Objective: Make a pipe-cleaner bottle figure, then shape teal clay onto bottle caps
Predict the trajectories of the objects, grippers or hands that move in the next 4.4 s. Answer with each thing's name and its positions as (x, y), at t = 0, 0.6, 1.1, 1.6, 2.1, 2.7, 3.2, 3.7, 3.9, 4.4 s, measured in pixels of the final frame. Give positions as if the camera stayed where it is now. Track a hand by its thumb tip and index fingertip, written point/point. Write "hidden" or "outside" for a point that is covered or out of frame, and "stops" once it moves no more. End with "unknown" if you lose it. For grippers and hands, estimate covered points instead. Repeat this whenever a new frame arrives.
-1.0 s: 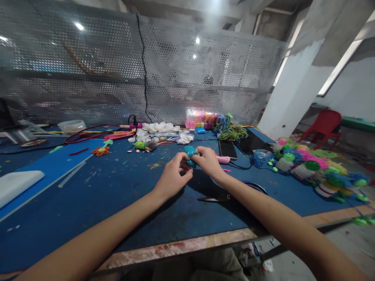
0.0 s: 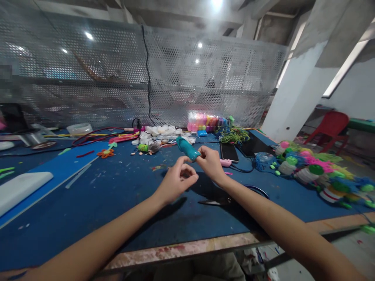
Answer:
teal clay lump: (187, 148) (190, 155) (175, 157) (183, 151) (186, 153) (185, 154) (187, 156) (187, 158) (188, 163) (190, 159)
clear plastic clay wrapper: (189, 150) (193, 160) (179, 161) (185, 153) (186, 156) (186, 158) (187, 159) (187, 160) (187, 165) (190, 161)
left hand: (199, 176)/(194, 165) (188, 159)/(174, 147) (170, 148)/(165, 152) (179, 158)/(182, 161) (187, 159)/(187, 161) (186, 160)/(185, 163) (189, 164)/(184, 163) (187, 165)/(174, 161) (186, 167)/(174, 164) (187, 163)/(182, 166)
right hand: (197, 157)/(199, 159) (192, 163)/(201, 165) (188, 160)/(190, 163) (194, 154)/(198, 156) (192, 159)/(196, 160) (191, 164)/(194, 164) (191, 164)/(194, 164) (190, 162)/(196, 163) (189, 165)/(197, 167) (193, 160)/(199, 169)

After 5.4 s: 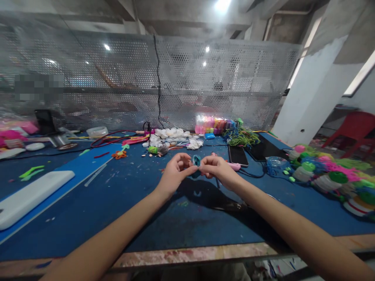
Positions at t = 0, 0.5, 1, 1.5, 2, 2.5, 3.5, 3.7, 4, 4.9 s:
teal clay lump: (196, 164) (197, 163) (199, 168) (201, 173) (202, 162) (204, 166) (204, 167) stops
left hand: (198, 167)/(190, 160) (195, 168)/(190, 163) (202, 165)/(204, 163) (201, 163)/(194, 168) (193, 156)/(196, 164) (201, 162)/(192, 167) (201, 166)/(194, 174) (204, 170)/(191, 176) (203, 168)/(196, 179) (201, 167)/(194, 176)
right hand: (197, 167)/(202, 171) (201, 166)/(205, 171) (207, 163)/(212, 166) (204, 149)/(212, 154) (198, 165)/(197, 166) (200, 168)/(198, 165) (199, 175)/(198, 165) (196, 183)/(196, 163) (196, 182)/(198, 169) (200, 174)/(204, 164)

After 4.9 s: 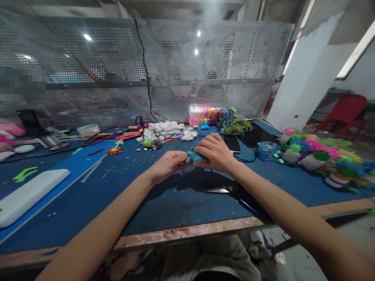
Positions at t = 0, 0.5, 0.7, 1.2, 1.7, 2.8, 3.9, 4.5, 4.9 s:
teal clay lump: (196, 157) (194, 159) (194, 159) (193, 162) (190, 159) (192, 156) (193, 154) (198, 164) (202, 170)
clear plastic clay wrapper: (191, 158) (190, 161) (190, 160) (189, 162) (187, 160) (188, 156) (190, 154) (195, 148) (199, 150)
left hand: (191, 155)/(185, 165) (191, 156)/(184, 163) (189, 154)/(187, 160) (191, 157)/(186, 151) (187, 152)/(187, 149) (191, 153)/(186, 149) (188, 151)/(182, 148) (193, 163)/(200, 158) (198, 166)/(205, 163)
right hand: (192, 163)/(195, 153) (190, 165)/(191, 151) (189, 165)/(193, 148) (186, 174)/(188, 152) (194, 159)/(194, 154) (192, 159)/(197, 157) (192, 157)/(198, 154) (195, 139)/(189, 149) (196, 142)/(190, 143)

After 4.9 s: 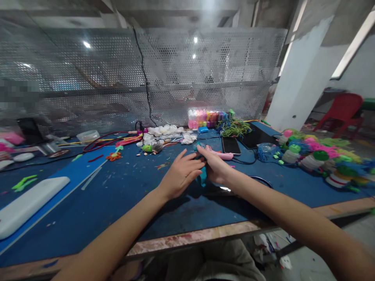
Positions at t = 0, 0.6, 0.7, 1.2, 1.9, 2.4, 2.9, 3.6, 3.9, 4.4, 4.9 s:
teal clay lump: (203, 174) (202, 174) (203, 173) (202, 166) (203, 164) (209, 161) (204, 151) (213, 153) (202, 147) (206, 145) (207, 147)
clear plastic clay wrapper: (199, 154) (190, 155) (187, 156) (181, 152) (180, 150) (171, 143) (166, 147) (169, 148) (169, 149) (169, 150) (188, 148)
left hand: (199, 170)/(206, 167) (188, 151)/(187, 155) (186, 150)/(183, 157) (178, 144)/(176, 151) (174, 142)/(171, 149) (161, 139)/(159, 148) (155, 147)/(155, 153) (162, 146)/(159, 153) (160, 148)/(160, 153) (160, 149)/(160, 153) (178, 152)/(178, 152)
right hand: (196, 145)/(191, 147) (186, 157)/(192, 165) (186, 157)/(189, 166) (187, 152)/(193, 164) (191, 151)/(199, 161) (198, 141)/(204, 151) (209, 158)/(204, 143) (208, 153)/(215, 150) (205, 157)/(207, 144) (201, 142)/(206, 143) unknown

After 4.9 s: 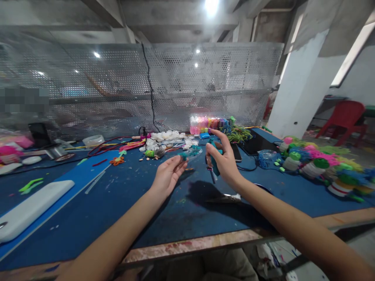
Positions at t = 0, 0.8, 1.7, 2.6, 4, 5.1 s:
teal clay lump: (208, 153) (210, 156) (222, 145) (221, 151) (210, 161) (200, 161)
clear plastic clay wrapper: (190, 154) (200, 165) (193, 154) (196, 156) (197, 158) hidden
left hand: (180, 158)/(180, 157) (198, 167)/(198, 170) (190, 162)/(191, 164) (191, 163)/(172, 142) (195, 166)/(176, 144) (202, 174)/(202, 156)

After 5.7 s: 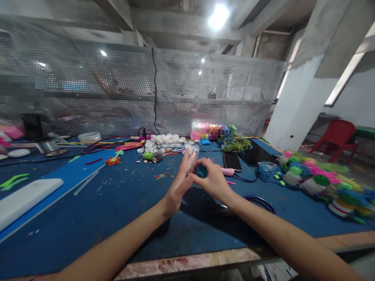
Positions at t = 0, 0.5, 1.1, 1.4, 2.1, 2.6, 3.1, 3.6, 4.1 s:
teal clay lump: (201, 169) hidden hidden hidden hidden hidden (226, 159) (231, 154) (231, 152)
clear plastic clay wrapper: (191, 156) (196, 155) (198, 155) (204, 162) (203, 163) (197, 162) (188, 159) (196, 166) (203, 172)
left hand: (192, 177)/(187, 149) (192, 186)/(203, 168) (201, 193)/(200, 160) (196, 164)/(205, 160) (201, 165)/(210, 164) (190, 160)/(207, 162) (157, 149)/(190, 142) (168, 153)/(205, 152) (182, 163)/(212, 163)
right hand: (192, 170)/(195, 169) (202, 162)/(201, 168) (199, 165)/(200, 170) (195, 171)/(194, 173) (194, 174)/(193, 175) (191, 178)/(191, 180) (237, 139)/(222, 144) (231, 136)/(223, 141) (236, 143)/(218, 146)

